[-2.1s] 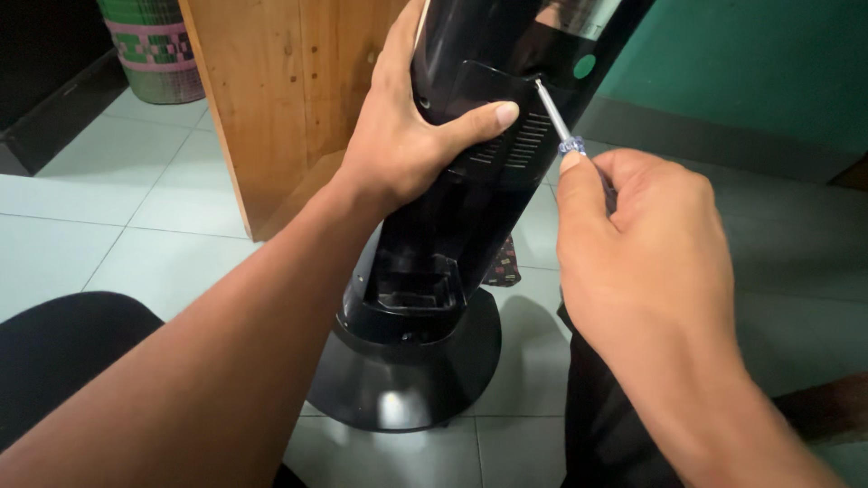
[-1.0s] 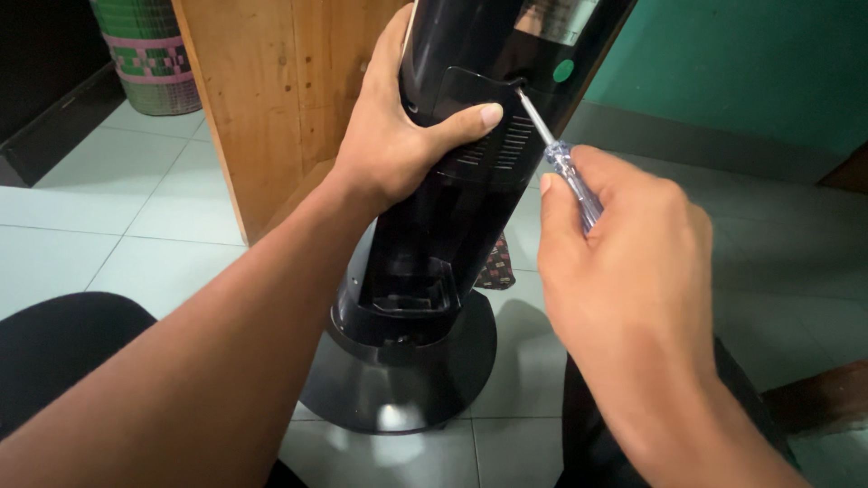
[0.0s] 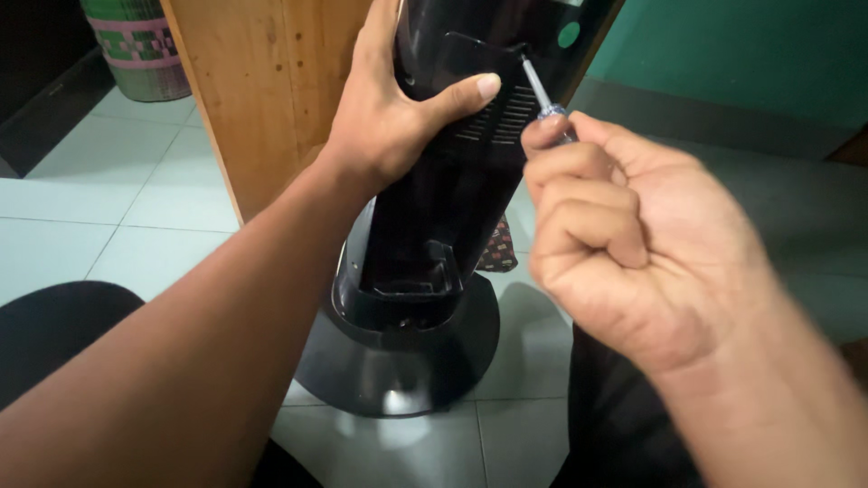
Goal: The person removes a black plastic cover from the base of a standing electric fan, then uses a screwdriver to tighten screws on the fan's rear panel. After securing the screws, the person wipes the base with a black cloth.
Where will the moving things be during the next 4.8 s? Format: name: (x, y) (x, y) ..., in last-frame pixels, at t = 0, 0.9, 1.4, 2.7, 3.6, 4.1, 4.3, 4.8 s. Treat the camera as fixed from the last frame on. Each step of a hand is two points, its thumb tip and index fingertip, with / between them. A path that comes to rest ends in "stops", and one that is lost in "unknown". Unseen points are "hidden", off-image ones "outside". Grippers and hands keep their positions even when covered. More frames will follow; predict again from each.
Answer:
screwdriver with clear handle: (552, 115) (542, 132) (550, 118) (555, 111) (529, 134) (559, 127) (557, 119) (555, 113)
left hand: (492, 89)/outside (489, 93)/(437, 0) (489, 94)/outside (489, 91)/outside (491, 91)/outside (488, 86)/outside (488, 87)/outside (489, 89)/outside
right hand: (578, 112)/(564, 127) (534, 136)/(534, 193) (564, 115)/(554, 146) (555, 124)/(551, 167) (544, 129)/(505, 135) (559, 143)/(558, 137) (555, 138)/(558, 123) (558, 124)/(558, 119)

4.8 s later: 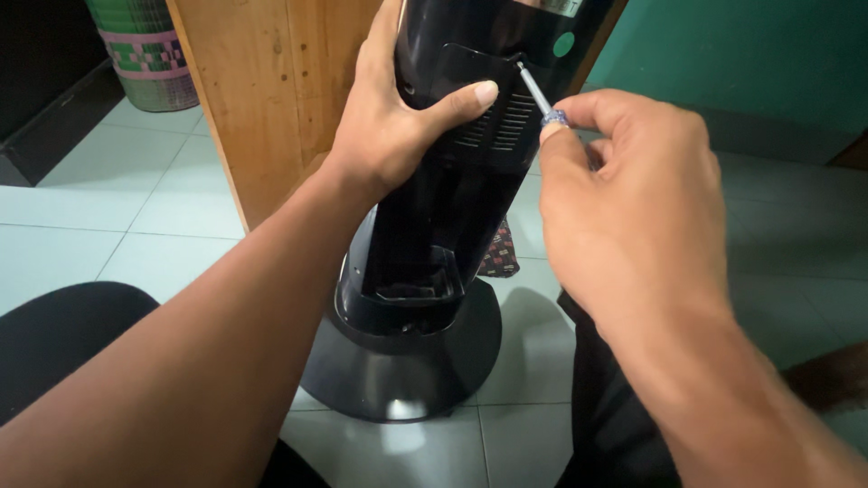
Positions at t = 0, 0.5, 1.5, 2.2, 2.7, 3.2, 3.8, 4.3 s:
screwdriver with clear handle: (553, 119) (536, 128) (557, 117) (539, 113) (538, 122) (562, 291) (548, 313) (496, 345)
left hand: (489, 97)/outside (489, 96)/outside (488, 92)/outside (487, 96)/outside (487, 97)/outside (502, 95)/outside (490, 115)/(414, 18) (337, 111)/(343, 111)
right hand: (556, 130)/(556, 126) (545, 119)/(520, 130) (557, 124)/(550, 168) (534, 122)/(522, 155) (538, 109)/(522, 130) (548, 293)/(538, 315) (534, 318)/(542, 345) (494, 352)/(492, 373)

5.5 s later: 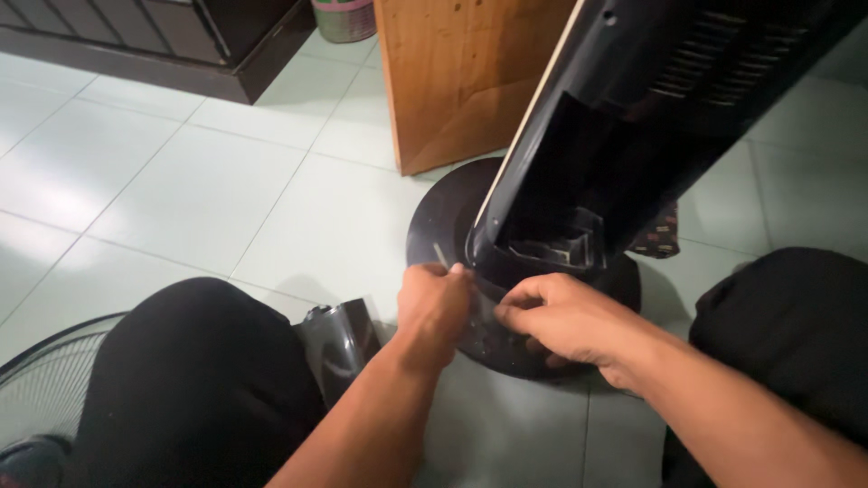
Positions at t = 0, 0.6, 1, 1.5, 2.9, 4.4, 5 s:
screwdriver with clear handle: (458, 282) (452, 330) (412, 302) (407, 298) (384, 282) stops
left hand: (464, 264)/(469, 284) (440, 307)/(451, 310) (412, 293)/(407, 300) (406, 292)/(402, 284) (365, 219)/(368, 203) (528, 287)/(528, 272) (689, 39)/(618, 1)
right hand: (488, 308)/(496, 319) (466, 331)/(476, 344) (462, 347)/(472, 346) (459, 360)/(476, 357) (469, 325)/(486, 320) (779, 290)/(770, 305) outside

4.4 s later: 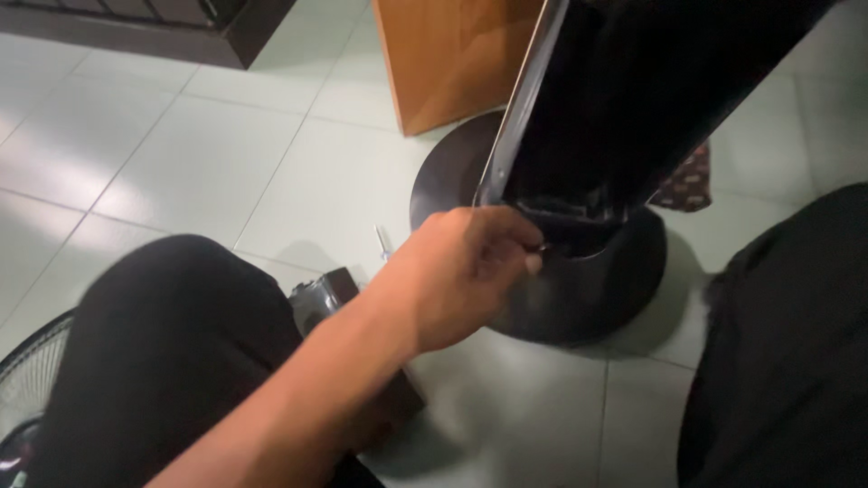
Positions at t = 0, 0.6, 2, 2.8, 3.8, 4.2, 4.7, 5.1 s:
left hand: (521, 264)/(524, 246) outside outside outside outside outside (698, 42)/outside (461, 176)/(484, 126)
right hand: (827, 248)/(815, 264) outside outside outside outside outside (843, 68)/(808, 4) outside

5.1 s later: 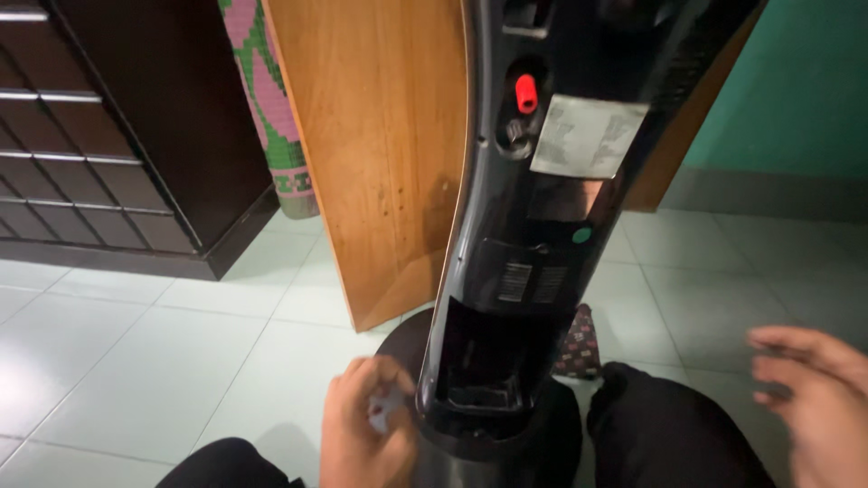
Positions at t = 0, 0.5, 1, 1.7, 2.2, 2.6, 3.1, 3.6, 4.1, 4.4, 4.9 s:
black cloth: (612, 386) (612, 386) (612, 386) (804, 408) (825, 475) (721, 454) (708, 447) outside outside (587, 469) outside
left hand: (396, 418)/(406, 388) outside outside (627, 450)/(623, 423) (729, 479)/(679, 450) (611, 422)/(567, 410) (595, 446)/(595, 448) outside (528, 452)/(530, 456) (513, 433)/(497, 421) (442, 388)/(409, 359)
right hand: (760, 368)/(753, 340) (740, 472)/(736, 466) (728, 468)/(733, 474) outside outside outside outside (724, 430)/(686, 395) outside (611, 451)/(566, 400) (514, 452)/(519, 392)

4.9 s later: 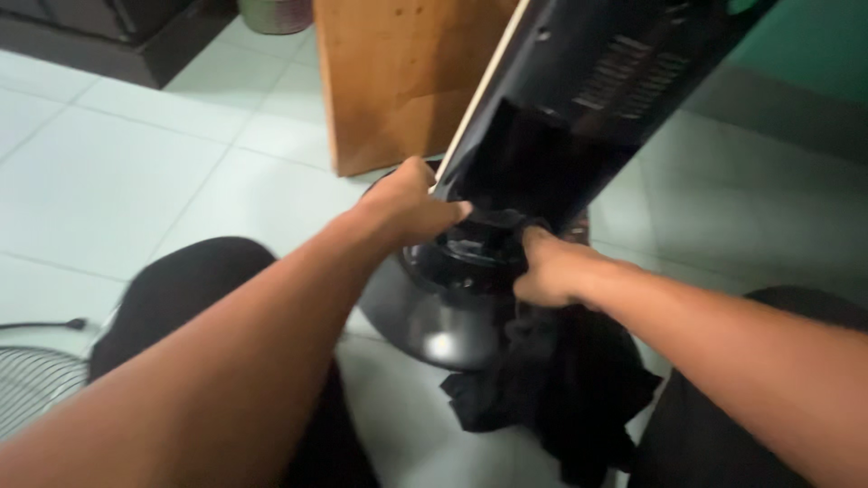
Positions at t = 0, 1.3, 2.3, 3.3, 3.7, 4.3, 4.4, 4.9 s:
black cloth: (563, 373) (560, 362) (550, 374) (553, 349) (547, 343) (545, 353) (547, 368) (539, 394)
left hand: (468, 211)/(425, 180) (470, 206)/(453, 171) (466, 201)/(453, 168) (471, 200)/(455, 163) stops
right hand: (528, 291)/(536, 239) (513, 215)/(505, 221) (528, 267)/(527, 250) (518, 231)/(535, 209) (534, 299)/(547, 285) (583, 265)/(570, 259) (563, 266)/(573, 249) (523, 311)/(541, 262)

